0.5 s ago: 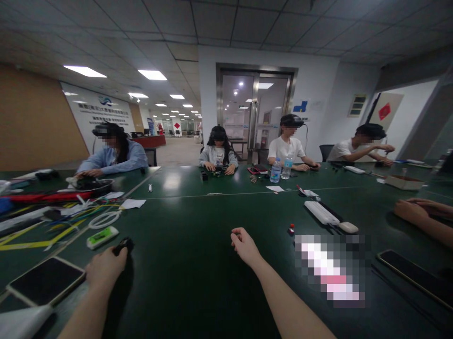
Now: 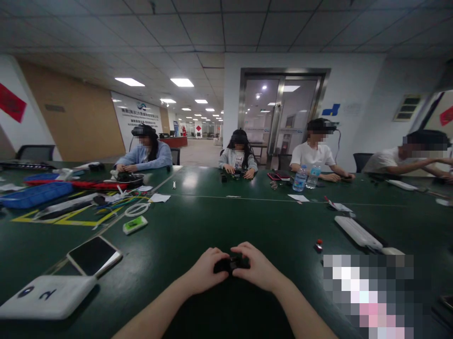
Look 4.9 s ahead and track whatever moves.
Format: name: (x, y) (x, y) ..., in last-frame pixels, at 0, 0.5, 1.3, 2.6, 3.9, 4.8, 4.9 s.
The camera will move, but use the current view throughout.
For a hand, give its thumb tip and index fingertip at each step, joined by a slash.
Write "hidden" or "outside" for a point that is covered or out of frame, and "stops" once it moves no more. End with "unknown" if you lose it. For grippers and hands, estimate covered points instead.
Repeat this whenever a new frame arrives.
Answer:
left hand: (226, 275)/(231, 262) (229, 280)/(236, 267) (227, 280)/(236, 263) (226, 279)/(234, 264) (225, 280)/(234, 272) (225, 282)/(236, 267) (225, 281)/(236, 267)
right hand: (235, 272)/(230, 253) (238, 282)/(233, 272) (269, 228)/(270, 227) (236, 273)/(234, 266) (237, 284)/(233, 273) stops

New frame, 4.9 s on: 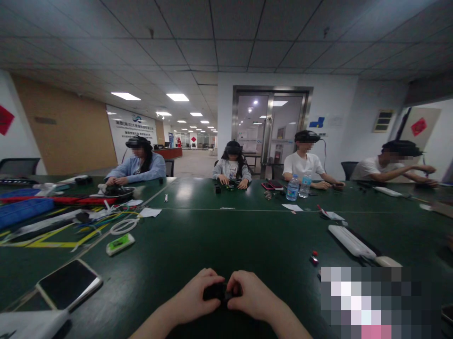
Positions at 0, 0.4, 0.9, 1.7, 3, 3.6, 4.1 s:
small black launcher device: (217, 292) (215, 286) (214, 284) (194, 272) (193, 268) (206, 284) (209, 286)
tiny round spinning top: (228, 296) (222, 286) (222, 281) (204, 241) (208, 244) (225, 269) (226, 266)
left hand: (217, 305)/(229, 288) (213, 297)/(224, 276) (215, 296)/(223, 279) (188, 278)/(197, 269) (193, 280)/(198, 266) (205, 297)/(215, 275) (205, 300)/(217, 282)
right hand: (231, 309)/(228, 295) (246, 261)/(245, 268) (247, 259)/(246, 265) (246, 260)/(245, 265) (209, 248)/(206, 245) (227, 274)/(226, 263) (231, 271)/(230, 261)

